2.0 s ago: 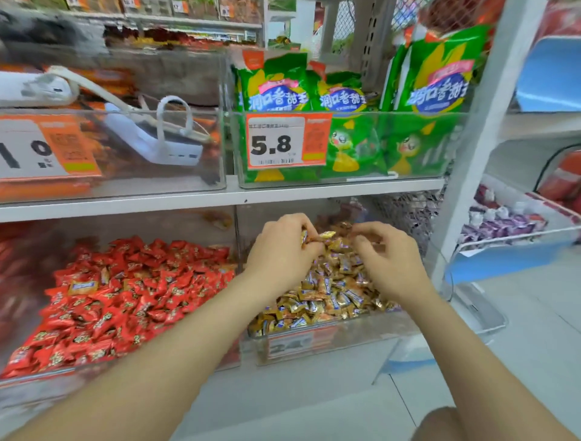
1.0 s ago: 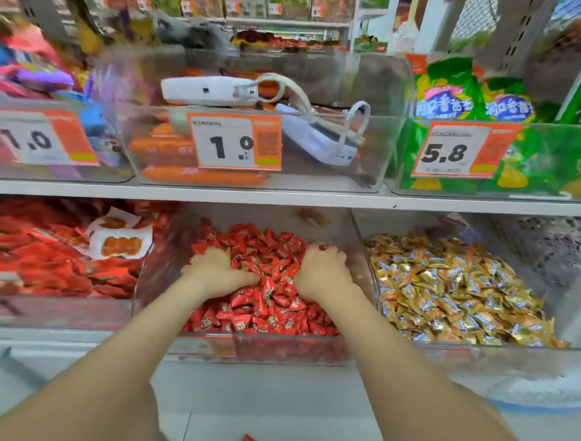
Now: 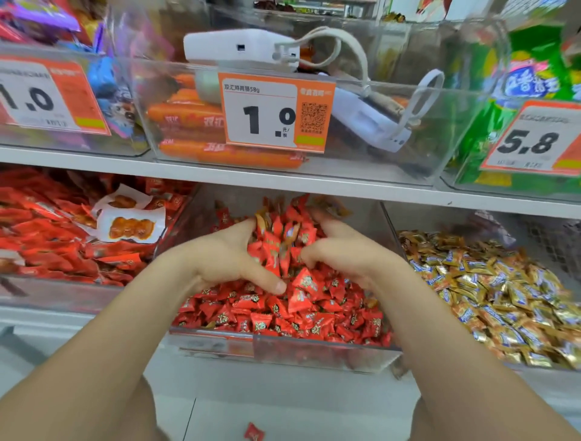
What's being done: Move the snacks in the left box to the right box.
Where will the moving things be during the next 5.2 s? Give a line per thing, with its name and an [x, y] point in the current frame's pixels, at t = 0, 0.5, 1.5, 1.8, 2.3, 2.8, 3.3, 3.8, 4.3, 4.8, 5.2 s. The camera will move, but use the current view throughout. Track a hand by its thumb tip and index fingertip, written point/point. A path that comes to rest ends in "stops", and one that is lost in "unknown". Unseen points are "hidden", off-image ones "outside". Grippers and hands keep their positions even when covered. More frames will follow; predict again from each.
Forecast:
pile of red wrapped candies: [283, 250] [281, 271] [297, 288] stops
handful of gold wrapped candies: hidden hidden [233, 268] [234, 262] [236, 253] [238, 244] [285, 264] [292, 258] [284, 260] [274, 261] [266, 263]
handful of gold wrapped candies: hidden hidden [285, 266] [285, 266] [285, 266] [285, 266] [285, 266] [285, 266] [313, 273] [313, 260] [320, 235]
left hand: [279, 299]/[284, 241] [264, 289]/[265, 257] [224, 245]/[254, 239] [227, 248]/[247, 240] [252, 282]/[250, 276] [244, 250]/[234, 256] [291, 273]/[295, 248] [292, 261]/[289, 253] [290, 237]/[259, 252] [272, 277]/[278, 269] [269, 278]/[268, 273]
right hand: [308, 266]/[289, 230] [311, 283]/[302, 260] [294, 244]/[294, 262] [308, 241]/[291, 244] [303, 238]/[302, 245] [300, 249]/[305, 262] [315, 237]/[306, 242] [330, 260]/[326, 253] [321, 268]/[312, 262] [306, 269]/[316, 260] [312, 233]/[313, 230]

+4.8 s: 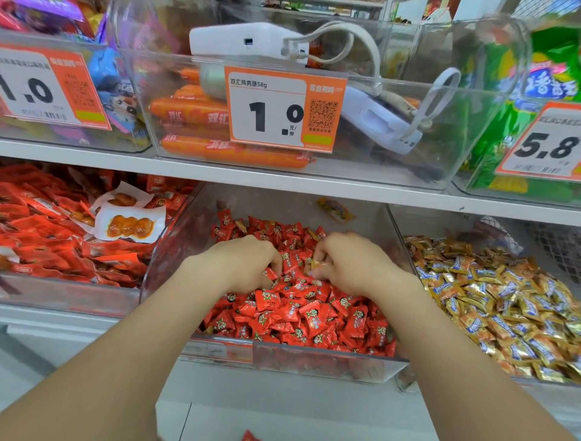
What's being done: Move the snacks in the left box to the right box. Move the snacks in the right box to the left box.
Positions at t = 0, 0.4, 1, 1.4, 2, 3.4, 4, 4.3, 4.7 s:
pile of red wrapped candies: [295, 296] [295, 296] [295, 296] [295, 296] [295, 296] [295, 296] [295, 296] [295, 296] [274, 284]
handful of gold wrapped candies: [276, 265] [267, 266] [270, 253] [271, 245] [278, 245] [514, 286] hidden hidden hidden
handful of gold wrapped candies: [316, 265] [325, 239] [327, 258] [333, 249] [342, 235] [554, 292] hidden hidden hidden
left hand: [274, 281]/[280, 273] [270, 282]/[269, 277] [283, 283]/[280, 276] [275, 255]/[271, 256] [306, 257]/[297, 261] [537, 302]/[513, 278] [344, 292]/[328, 293] [253, 326]/[220, 312] [245, 357]/[233, 305]
right hand: [308, 273]/[318, 264] [316, 236]/[317, 233] [319, 240]/[311, 256] [320, 259]/[319, 266] [324, 235]/[341, 258] outside/[565, 285] [403, 314]/[374, 315] [343, 324]/[341, 338] [285, 340]/[289, 272]

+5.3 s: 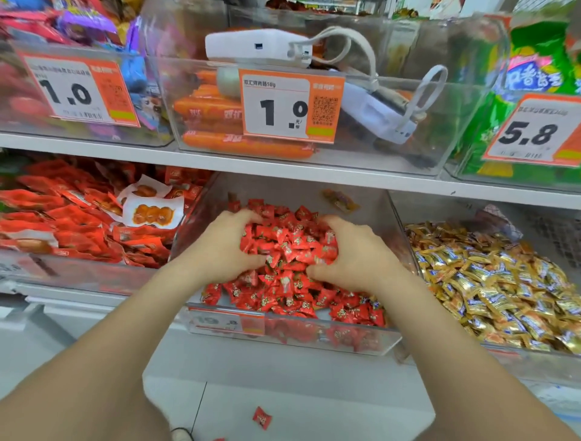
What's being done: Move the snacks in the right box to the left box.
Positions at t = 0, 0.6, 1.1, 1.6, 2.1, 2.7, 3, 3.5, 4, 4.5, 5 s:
pile of red wrapped candies: [287, 244] [285, 262] [282, 236] [287, 251] stops
left hand: [267, 262]/[263, 223] [257, 324]/[245, 250] [278, 273]/[276, 228] [271, 298]/[273, 282] [268, 307]/[264, 294] [273, 305]/[277, 294] [273, 280]/[277, 280] [255, 302]/[255, 296] [265, 291]/[257, 286] [269, 285]/[266, 288] [291, 295]/[290, 289]
right hand: [310, 269]/[321, 219] [324, 315]/[313, 268] [289, 276]/[295, 234] [323, 276]/[314, 276] [295, 309]/[279, 287] [315, 266]/[318, 274] [323, 267]/[302, 278] [291, 310]/[294, 313] [292, 297]/[286, 295] [297, 279]/[310, 276] [324, 276]/[319, 295]

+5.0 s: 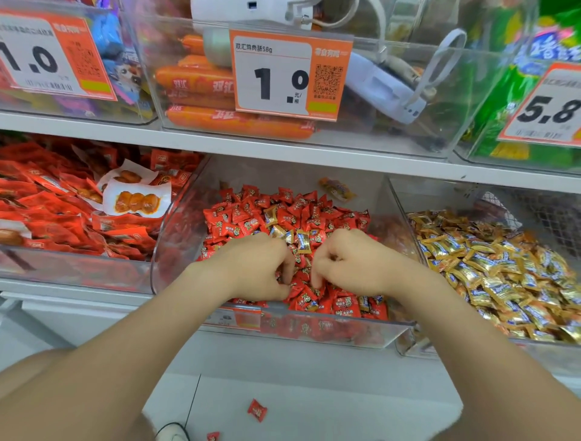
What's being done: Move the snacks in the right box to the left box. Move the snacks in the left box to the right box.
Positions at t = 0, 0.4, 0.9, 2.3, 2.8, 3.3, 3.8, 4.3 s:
handful of gold wrapped candies: hidden hidden [255, 236] hidden [292, 267] [411, 243] [489, 241] hidden
handful of gold wrapped candies: hidden hidden [333, 244] [332, 224] [397, 220] hidden hidden hidden
left hand: [288, 287]/[286, 281] [282, 286]/[272, 282] [263, 234]/[267, 237] [284, 212]/[274, 243] [319, 241]/[316, 258] [440, 265]/[437, 257] [507, 241]/[509, 245] [368, 319]/[374, 287]
right hand: [323, 267]/[318, 287] [305, 301]/[316, 294] [332, 245]/[331, 257] [311, 218]/[327, 247] [364, 201]/[362, 223] [506, 225]/[479, 221] [568, 258]/[542, 249] [434, 243]/[415, 249]

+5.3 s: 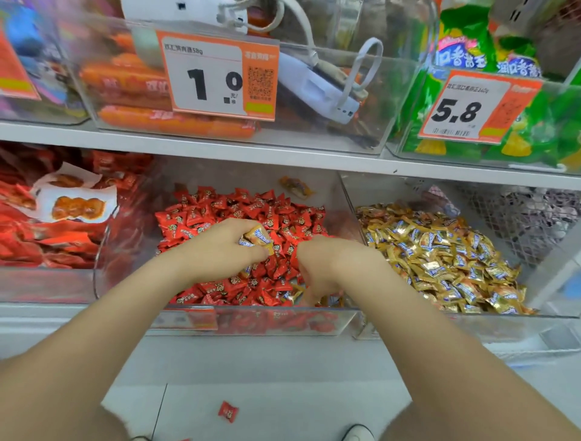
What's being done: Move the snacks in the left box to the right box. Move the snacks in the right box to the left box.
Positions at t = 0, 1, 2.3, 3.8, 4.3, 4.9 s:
pile of red wrapped candies: [250, 241] [250, 241] [250, 241] [250, 241] [247, 232] [228, 243]
handful of gold wrapped candies: [257, 238] [242, 250] [258, 278] hidden hidden hidden
handful of gold wrapped candies: hidden [289, 262] [297, 246] hidden hidden hidden
left hand: [271, 250]/[265, 254] [255, 235]/[259, 236] [266, 265]/[255, 278] [378, 246]/[372, 250] [211, 274]/[179, 254] [231, 292]/[216, 244]
right hand: [308, 303]/[316, 275] [284, 267]/[289, 268] [286, 255]/[286, 249] [405, 240]/[385, 238] [220, 256]/[211, 239] [254, 278]/[250, 231]

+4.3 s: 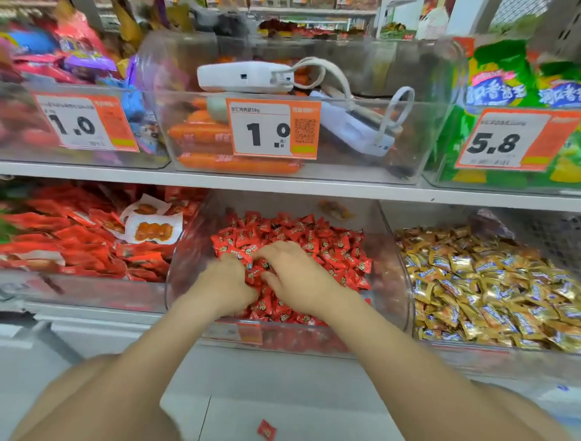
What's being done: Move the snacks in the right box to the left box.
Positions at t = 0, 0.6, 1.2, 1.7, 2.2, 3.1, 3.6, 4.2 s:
pile of red wrapped candies: [290, 255] [273, 264] [281, 274] [276, 269] stops
handful of gold wrapped candies: hidden hidden hidden hidden [251, 268] [243, 295] [256, 278] [271, 258]
handful of gold wrapped candies: hidden hidden hidden hidden hidden [303, 290] [304, 286] [323, 256]
left hand: [257, 292]/[229, 272] [274, 310]/[261, 264] [276, 288]/[272, 271] [280, 280]/[273, 266] [256, 271]/[274, 266] [250, 307]/[265, 305] [291, 283]/[280, 282] [274, 281]/[263, 293]
right hand: [265, 276]/[258, 260] [295, 298]/[292, 253] [315, 294]/[307, 271] [308, 267]/[310, 254] [310, 307]/[307, 275] [331, 312]/[322, 316] [294, 302]/[301, 279] [314, 253]/[309, 262]

